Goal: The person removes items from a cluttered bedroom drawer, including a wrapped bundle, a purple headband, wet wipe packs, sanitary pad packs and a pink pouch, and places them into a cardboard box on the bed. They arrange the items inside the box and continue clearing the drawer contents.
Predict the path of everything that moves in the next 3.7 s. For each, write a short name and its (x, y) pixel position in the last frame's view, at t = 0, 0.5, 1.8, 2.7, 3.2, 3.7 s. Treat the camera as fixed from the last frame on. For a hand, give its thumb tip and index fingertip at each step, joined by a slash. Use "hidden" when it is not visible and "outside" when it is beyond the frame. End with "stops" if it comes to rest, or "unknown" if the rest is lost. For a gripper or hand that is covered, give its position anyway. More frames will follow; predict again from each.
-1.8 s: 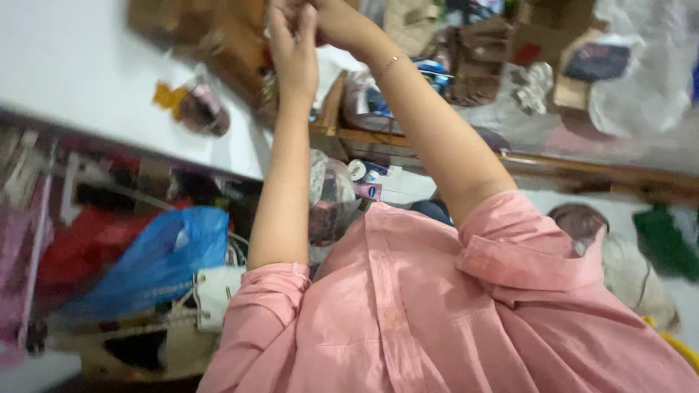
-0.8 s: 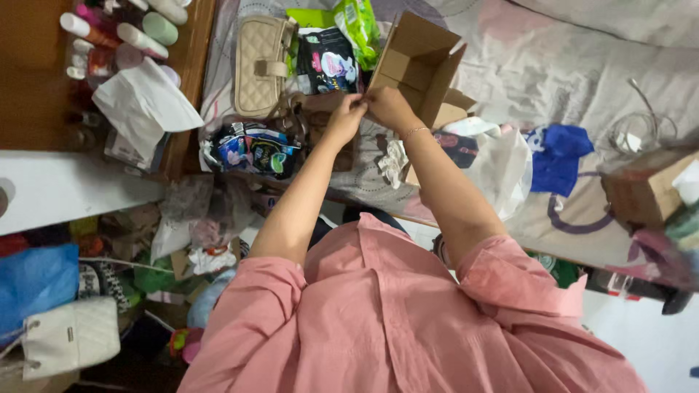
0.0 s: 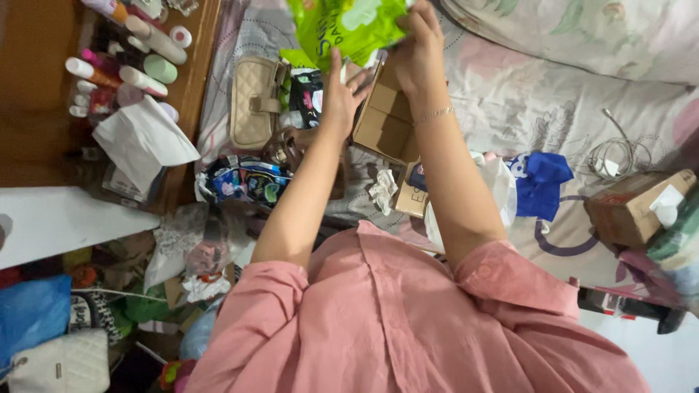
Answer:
torn green Softex bag: (347, 27) (366, 60) (362, 59) (393, 82) (388, 81) (383, 96)
left hand: (333, 45)/(330, 43) (331, 74)/(320, 36) (332, 56)/(319, 49) (376, 98)/(363, 100) (362, 58)/(353, 53) (357, 56)/(351, 56)
right hand: (397, 12)/(402, 2) (393, 51)/(428, 25) (375, 64)/(398, 33) (430, 31)/(420, 32) (369, 56)/(368, 36) (384, 51)/(411, 27)

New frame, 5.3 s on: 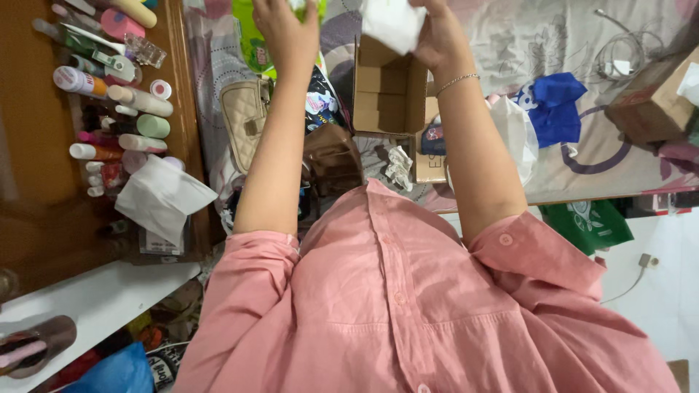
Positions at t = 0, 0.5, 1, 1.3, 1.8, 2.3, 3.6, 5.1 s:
open cardboard box: (389, 87) (389, 87) (389, 87) (389, 87) (394, 72) (390, 89) stops
rectangular green Softex pack: (285, 71) (285, 71) (285, 71) (285, 71) (285, 71) (285, 71) (285, 71) (315, 70)
black sanitary pad pack: (321, 103) (321, 103) (321, 103) (321, 103) (321, 103) (321, 103) (251, 79) (231, 114)
white wrapped pads with green print: (392, 24) (377, 0) (379, 4) (381, 51) (368, 46) (361, 37) (363, 73) (363, 73)
right hand: outside outside outside (383, 49)/(383, 35) (373, 40)/(372, 26) (361, 29)/(361, 17) (272, 31)/(275, 28) unknown

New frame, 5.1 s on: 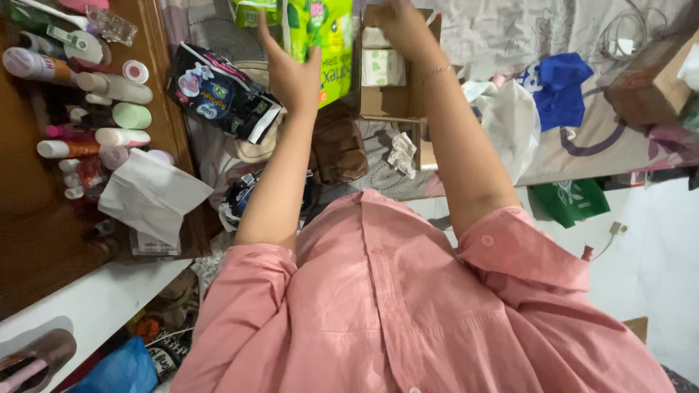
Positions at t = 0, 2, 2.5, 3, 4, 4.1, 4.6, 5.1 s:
rectangular green Softex pack: (323, 49) (405, 47) (409, 62) (413, 68) stops
white wrapped pads with green print: (382, 60) (447, 47) (456, 41) (404, 43) hidden hidden (381, 61) (395, 83)
small white wrapped packet: (476, 91) (476, 91) (476, 91) (476, 91) (476, 91) (476, 91) (476, 91) (458, 106)
left hand: (316, 36)/outside (423, 54)/outside (443, 78)/(411, 24) (391, 62)/(383, 47) (377, 26)/(366, 23) (378, 25)/(367, 24) (402, 58)/(394, 41) (489, 142)/(492, 105)

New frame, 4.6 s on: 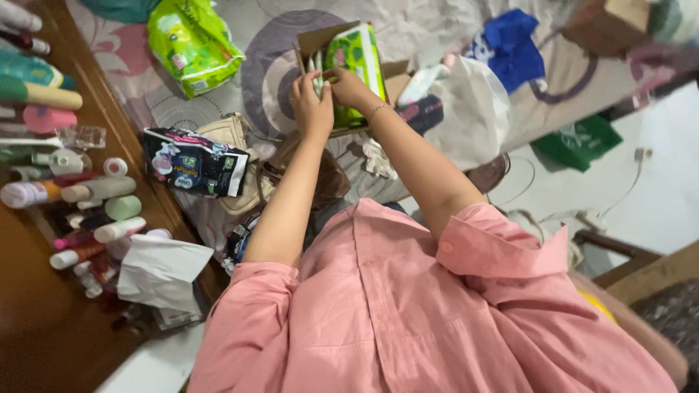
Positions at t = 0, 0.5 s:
white wrapped pads with green print: (316, 74) (335, 90)
left hand: (332, 65)/(319, 52) (447, 113)/(436, 78)
right hand: (308, 78)/(308, 65) (433, 88)/(436, 73)

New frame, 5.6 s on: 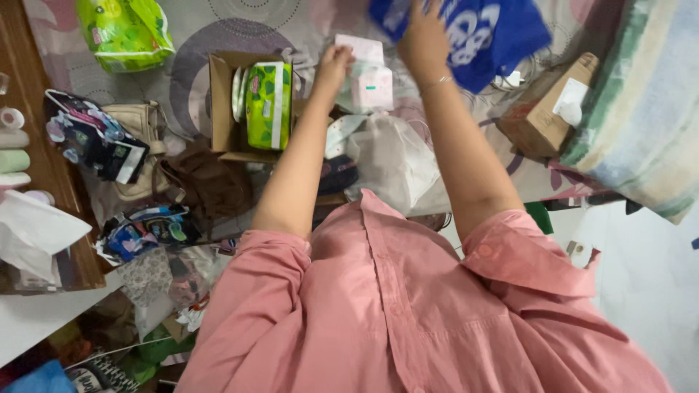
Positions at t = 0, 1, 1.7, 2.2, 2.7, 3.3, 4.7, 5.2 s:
bunch of mint wrapped pads: (347, 90) (344, 62) outside (298, 66) (249, 101) (214, 108) (224, 123) (224, 123)
single mint wrapped pad: hidden hidden hidden hidden (313, 94) (313, 94) hidden (316, 72)
left hand: (362, 19)/(366, 23) (360, 79)/(337, 81) (334, 5)/outside (299, 57)/(280, 26) (198, 71)/(207, 45) (195, 88)/(187, 77) (250, 59)/(247, 50) (292, 58)/(291, 37)

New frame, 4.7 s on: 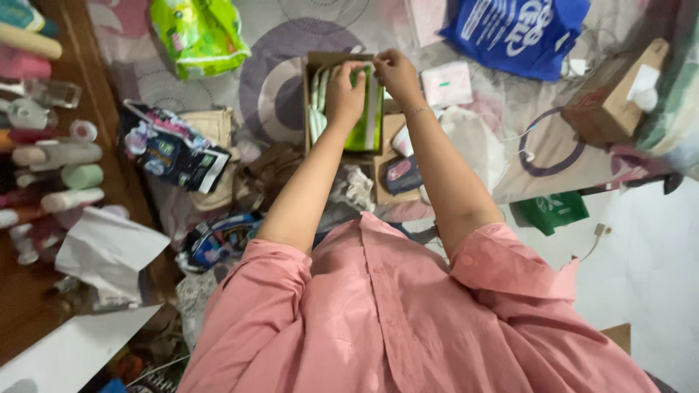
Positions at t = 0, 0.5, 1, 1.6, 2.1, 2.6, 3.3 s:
single mint wrapped pad: hidden (400, 68) outside (322, 82) hidden hidden (323, 99)
pink wrapped pad with green tab: (447, 84) (447, 84) (447, 84) (447, 84) (447, 84) (447, 84) (418, 79)
left hand: (370, 58)/(365, 48) (398, 55)/(400, 34) (360, 59)/(339, 46) (362, 109)/(348, 103) (363, 107)/(355, 94) (339, 34)/(334, 33) (440, 76)/(428, 53)
right hand: (363, 47)/(364, 48) (378, 75)/(388, 70) outside (313, 79)/(312, 73) (299, 65)/(299, 57) (318, 34)/(320, 31) (436, 62)/(452, 42)

